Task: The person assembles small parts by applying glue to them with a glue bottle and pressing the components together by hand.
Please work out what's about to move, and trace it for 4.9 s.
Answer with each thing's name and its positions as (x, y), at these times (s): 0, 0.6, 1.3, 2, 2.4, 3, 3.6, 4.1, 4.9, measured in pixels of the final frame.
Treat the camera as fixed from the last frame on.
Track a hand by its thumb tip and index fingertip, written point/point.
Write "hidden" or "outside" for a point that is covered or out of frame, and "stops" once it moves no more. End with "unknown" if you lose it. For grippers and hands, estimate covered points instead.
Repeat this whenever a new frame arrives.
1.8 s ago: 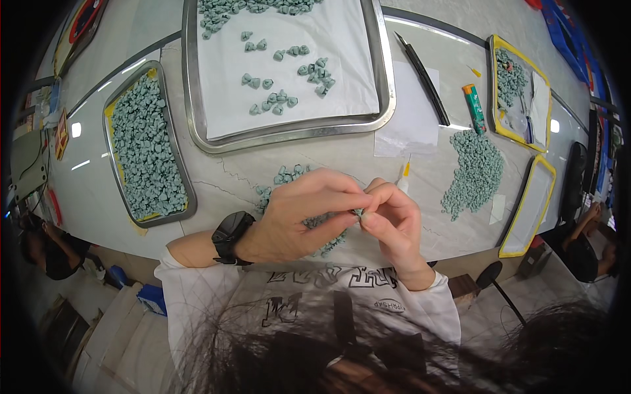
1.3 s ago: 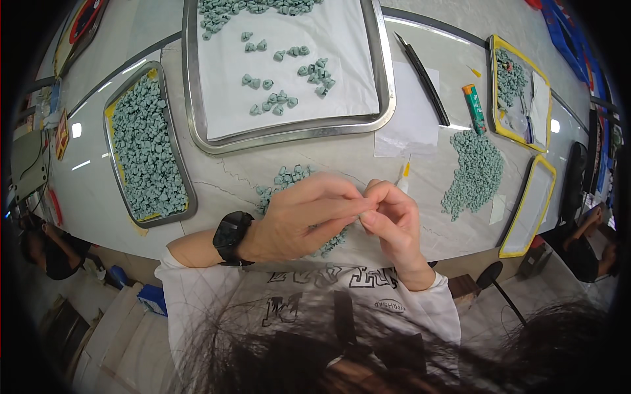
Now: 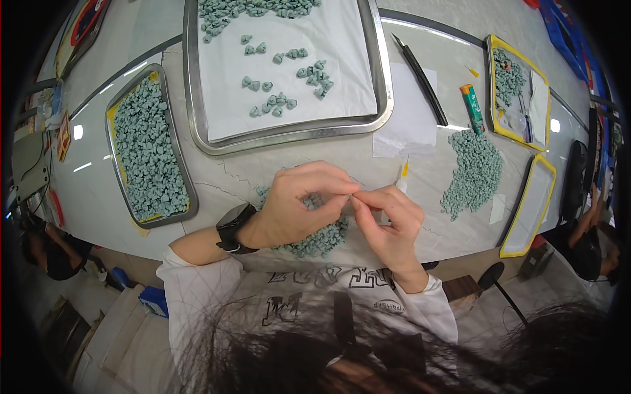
white glue bottle with yellow nozzle: (399, 195) (399, 195) (396, 230) (422, 250) (420, 253) (417, 249) (419, 254) (387, 194) (387, 194)
small teal assembled part: (351, 196) (313, 120) (296, 82) stops
small teal plastic part: hidden hidden hidden (353, 201) (359, 200) (360, 202) (358, 199) (351, 196) (360, 233)
left hand: (337, 198)/(353, 189) (317, 156)/(328, 126) (334, 193)/(342, 187) (346, 206)/(355, 194) (347, 203)/(360, 186) (347, 206)/(360, 189) (345, 203)/(358, 187) (342, 199)/(354, 187) (352, 243)/(375, 213)
right hand: (357, 201)/(358, 195) (379, 207)/(389, 187) (372, 231)/(384, 203) (391, 278)/(403, 225) (418, 275)/(396, 223) (405, 264)/(384, 218) (402, 254)/(390, 222) (429, 207)/(431, 191) (374, 228)/(376, 221)

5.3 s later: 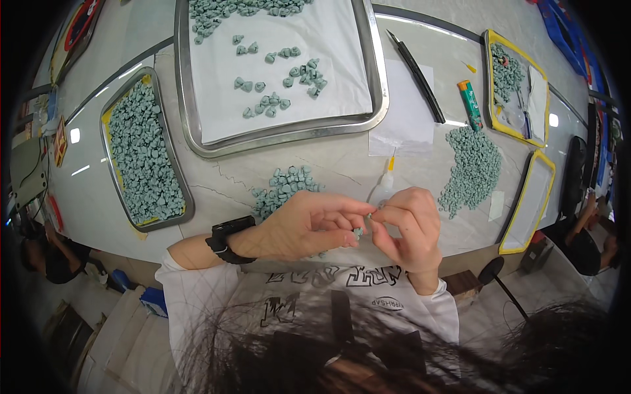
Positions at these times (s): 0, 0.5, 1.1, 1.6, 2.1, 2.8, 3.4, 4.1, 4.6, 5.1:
small teal plastic part: (357, 233) (358, 240) (355, 214) (355, 215) (353, 218) (353, 203) (351, 205) (350, 191) (348, 199) (349, 209)
left hand: (350, 240)/(369, 208) (350, 247)/(375, 205) (341, 218)/(356, 195) (341, 225)/(358, 205) (339, 220)/(356, 209) (338, 208)/(351, 193) (336, 208)/(350, 197) (337, 196)/(349, 187) (338, 205)/(349, 193) (335, 212)/(349, 203)
right hand: (372, 221)/(381, 217) (372, 216)/(379, 213) (361, 237)/(370, 229) (361, 221)/(364, 219) (357, 218)/(364, 217) (362, 209)/(366, 201) (361, 210)/(364, 205) (361, 198)/(362, 194) (359, 204)/(362, 198) (357, 214)/(361, 209)

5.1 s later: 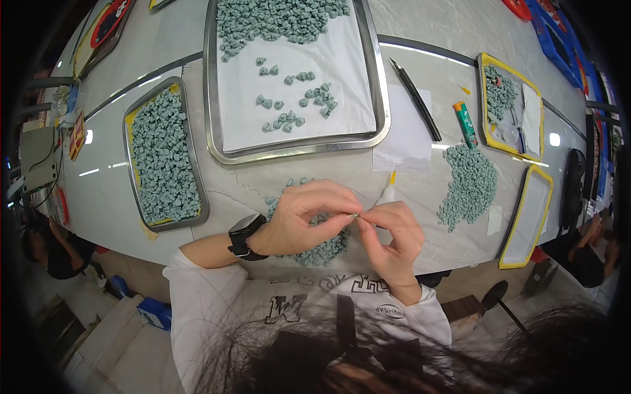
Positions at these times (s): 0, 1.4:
white glue bottle with yellow nozzle: (386, 200) (410, 273)
small teal plastic part: (354, 216) (353, 125)
right hand: (361, 221)/(365, 214) (394, 302)/(387, 246)

